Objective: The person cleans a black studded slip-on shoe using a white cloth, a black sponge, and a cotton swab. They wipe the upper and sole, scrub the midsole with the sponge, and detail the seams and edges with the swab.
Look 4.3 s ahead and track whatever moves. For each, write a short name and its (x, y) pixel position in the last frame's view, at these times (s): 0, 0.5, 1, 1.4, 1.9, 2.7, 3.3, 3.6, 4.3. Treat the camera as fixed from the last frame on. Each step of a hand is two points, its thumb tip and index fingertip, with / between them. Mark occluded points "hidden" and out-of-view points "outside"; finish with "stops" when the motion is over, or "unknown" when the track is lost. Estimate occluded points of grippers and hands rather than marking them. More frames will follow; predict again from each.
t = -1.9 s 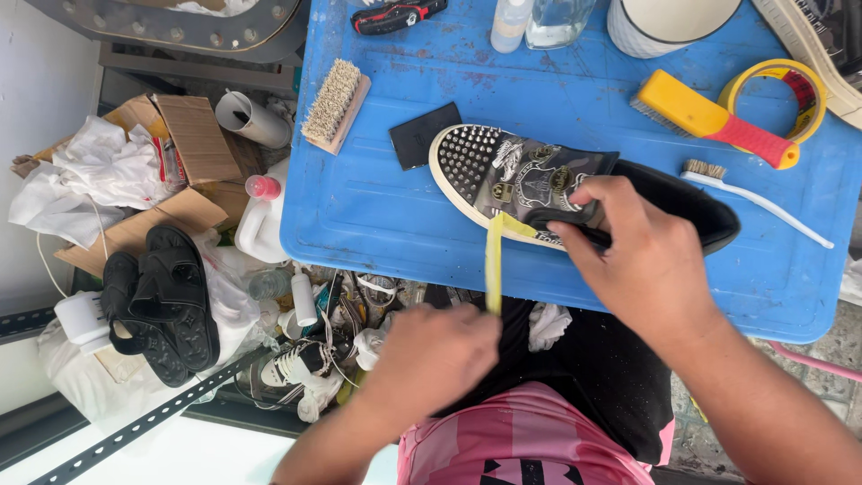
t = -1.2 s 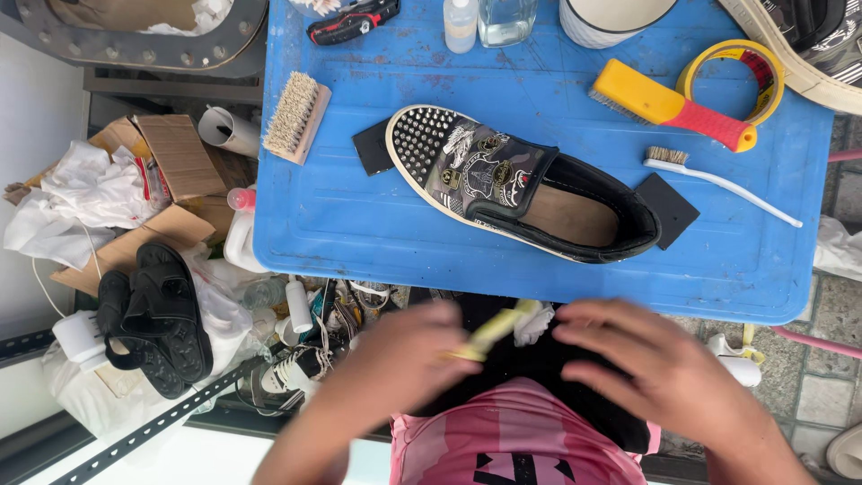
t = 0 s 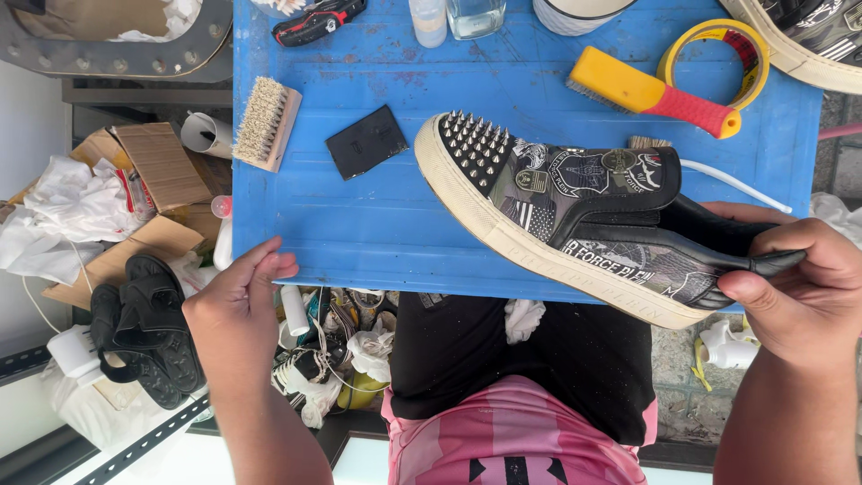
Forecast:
black studded slip-on shoe: (593, 222) (571, 228) (504, 215) (500, 201) (500, 194) (494, 176) (483, 169) (479, 165) (481, 173)
left hand: (275, 254)/(275, 241) (320, 231)/(335, 203) (420, 273)/(395, 189) (448, 256)/(413, 214) (441, 251)/(400, 208) (450, 245)/(403, 197) (440, 242)/(391, 194) (420, 248)/(379, 185) (423, 322)/(395, 296)
right hand: (727, 275)/(753, 260) (720, 258)/(733, 260) (599, 161)/(610, 124) (569, 142)/(606, 89) (480, 288)/(519, 203) (526, 262)/(557, 209) (531, 233)/(558, 200) (616, 233)/(631, 214) (614, 219)/(674, 166)

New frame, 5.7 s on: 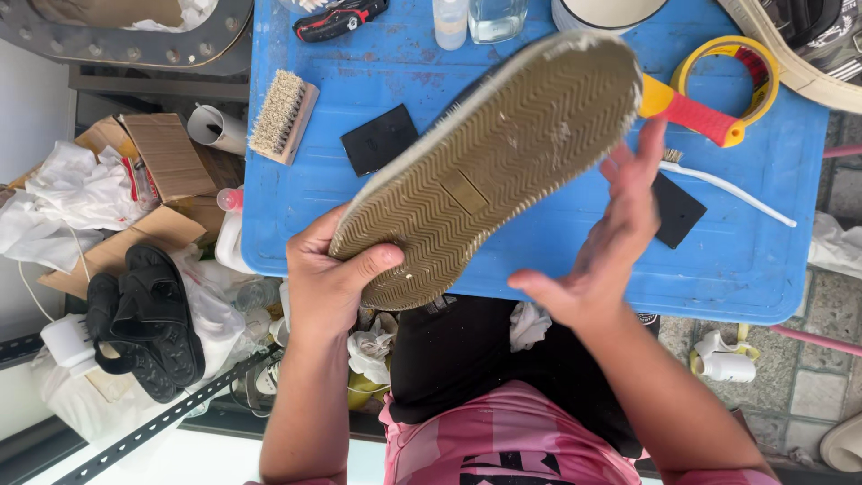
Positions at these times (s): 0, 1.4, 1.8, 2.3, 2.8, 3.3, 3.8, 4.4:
black studded slip-on shoe: (485, 168) (500, 218) (510, 219) (521, 228) (518, 223) (523, 223) (499, 313) (501, 337)
left hand: (402, 257)/(383, 204) (389, 275)/(396, 280) (413, 253)/(349, 195) (328, 233)/(338, 236) (401, 235)/(349, 189) (348, 214)/(356, 181) (418, 200)/(434, 188) (466, 230)/(514, 250)
right hand: (509, 277)/(611, 175) (638, 210)/(619, 162) (633, 217)/(622, 165) (634, 226)/(628, 174) (638, 221)/(626, 171) (646, 227)/(632, 172) (648, 376)/(593, 308) (539, 317)/(540, 305)

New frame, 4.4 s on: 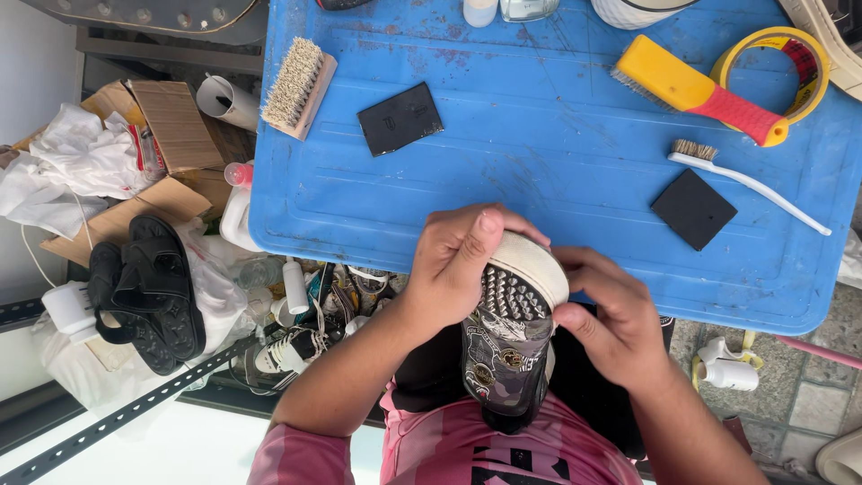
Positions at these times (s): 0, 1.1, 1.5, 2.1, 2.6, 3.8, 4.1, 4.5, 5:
black studded slip-on shoe: (512, 330) (503, 329) (508, 344) (512, 348) (546, 345) (544, 348) (550, 340) (553, 337) (573, 275)
left hand: (490, 217)/(536, 241) (511, 186)/(559, 258) (510, 200)/(569, 280) (514, 220)/(578, 284) (578, 238)/(590, 235) (614, 264)/(616, 241) (579, 223)/(563, 210) (412, 215)/(422, 214) (496, 360)/(472, 237)
right hand: (555, 313)/(556, 300) (548, 343)/(554, 253) (570, 334)/(551, 258) (569, 359)/(578, 326) (631, 317)/(629, 268) (619, 294)/(624, 259) (628, 283)/(630, 251) (580, 245)/(573, 229) (752, 229)/(748, 218)

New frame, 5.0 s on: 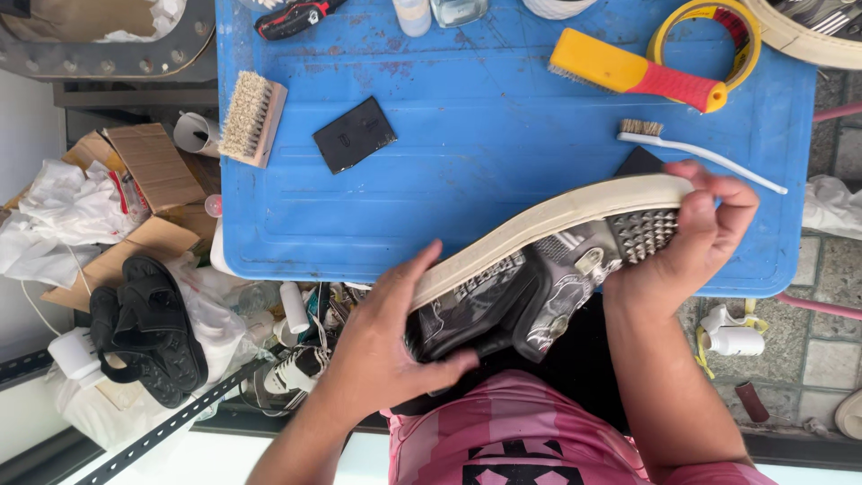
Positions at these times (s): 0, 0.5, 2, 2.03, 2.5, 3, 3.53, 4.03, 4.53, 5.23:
black studded slip-on shoe: (532, 269) (508, 241) (499, 228) (503, 229) (499, 242) (493, 241) (453, 271) (450, 198) (446, 208) (446, 208)
left hand: (468, 362)/(429, 244) (485, 307)/(412, 251) (269, 86)/(265, 74) (242, 47)/(242, 37) outside (333, 111)/(315, 143) (438, 258)/(443, 249) (481, 172)/(452, 166) outside outside
right hand: (698, 202)/(695, 191) (539, 256)/(546, 180) (619, 191)/(627, 150) (623, 185)/(626, 149) (557, 156)/(607, 184) (521, 271)/(510, 205) (523, 320)/(506, 270) (631, 214)/(638, 173) (582, 234)/(595, 203) (598, 195)/(593, 187)

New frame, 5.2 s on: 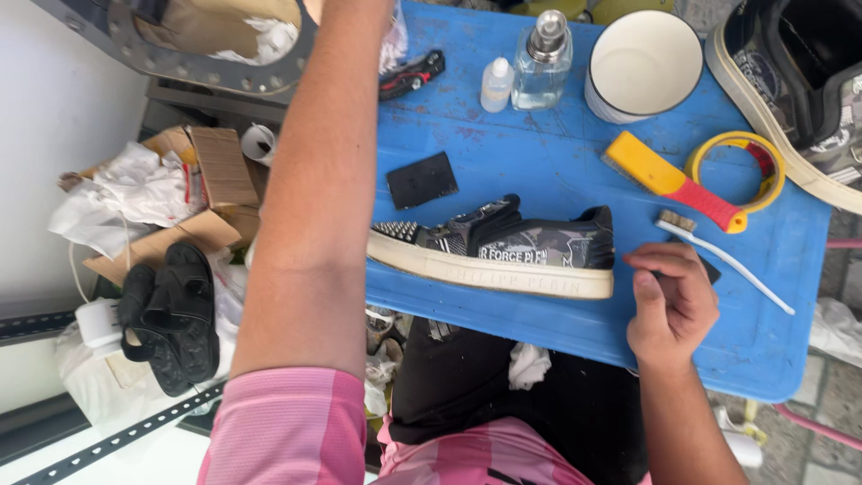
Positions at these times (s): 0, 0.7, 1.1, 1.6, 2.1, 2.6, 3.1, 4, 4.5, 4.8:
black studded slip-on shoe: (488, 253) (488, 253) (488, 253) (488, 253) (501, 240) (499, 243) stops
small bunch of cotton swabs: hidden (417, 11) (567, 204) (565, 176) (515, 185) (518, 188) (515, 183) stops
single wooden cotton swab: hidden hidden hidden (578, 230) (650, 263) (617, 277) (614, 288) (604, 278) stops
left hand: (357, 7)/(354, 17) (398, 21)/(398, 40) (559, 207)/(557, 206) (543, 187)/(540, 180) (533, 200)/(480, 207) (545, 224)/(487, 211) (531, 204)/(484, 208) stops
right hand: (644, 268)/(640, 260) (645, 255)/(653, 248) (581, 212)/(592, 189) (616, 240)/(605, 202) (628, 275)/(648, 258) (596, 280)/(614, 272) (595, 285)/(625, 282) (600, 278)/(615, 274) (599, 277)/(611, 283) (604, 275)/(614, 282)

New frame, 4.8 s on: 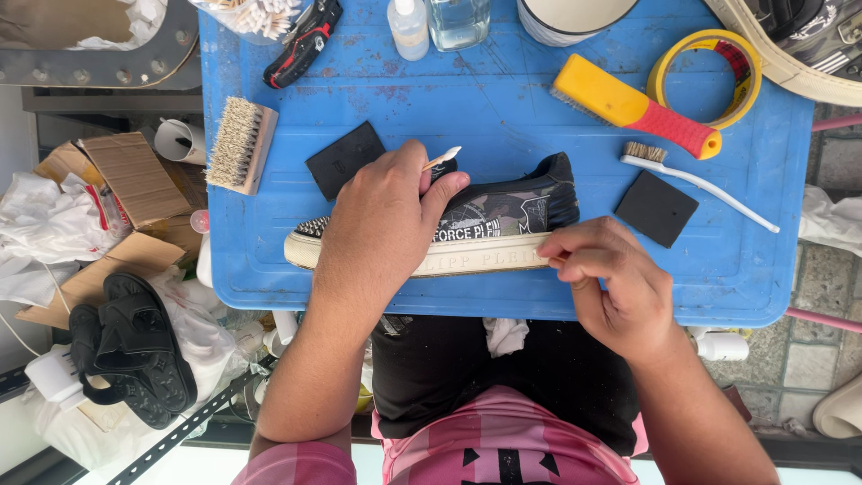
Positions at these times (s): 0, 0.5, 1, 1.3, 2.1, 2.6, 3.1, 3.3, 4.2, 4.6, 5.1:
black studded slip-on shoe: (444, 226) (445, 227) (442, 228) (440, 229) (439, 240) (408, 245) (400, 245) stops
small bunch of cotton swabs: (442, 159) (443, 160) (441, 158) (442, 160) (399, 162) (328, 303) (332, 297) (334, 297) (335, 290) stops
single wooden cotton swab: (558, 257) (555, 256) (545, 258) (539, 257) (536, 260) (468, 273) (452, 270) (454, 279) (438, 269) (436, 267) (440, 278)
left hand: (469, 179)/(415, 195) (469, 180)/(417, 194) (466, 180)/(416, 196) (466, 181)/(417, 196) (417, 174)/(376, 196) (392, 298)/(309, 301) (390, 294)/(307, 302) (391, 295)/(310, 301) (392, 292)/(319, 294) (392, 293)/(314, 295) (394, 296)/(346, 277)
right hand: (562, 253)/(573, 265) (553, 255)/(563, 262) (545, 262)/(553, 267) (534, 257)/(543, 253) (518, 260)/(523, 256) (460, 273)/(462, 270) (453, 272)/(454, 270) (454, 281)/(455, 275) (443, 274)/(442, 269) (444, 269)/(441, 266) (448, 282)/(447, 278)

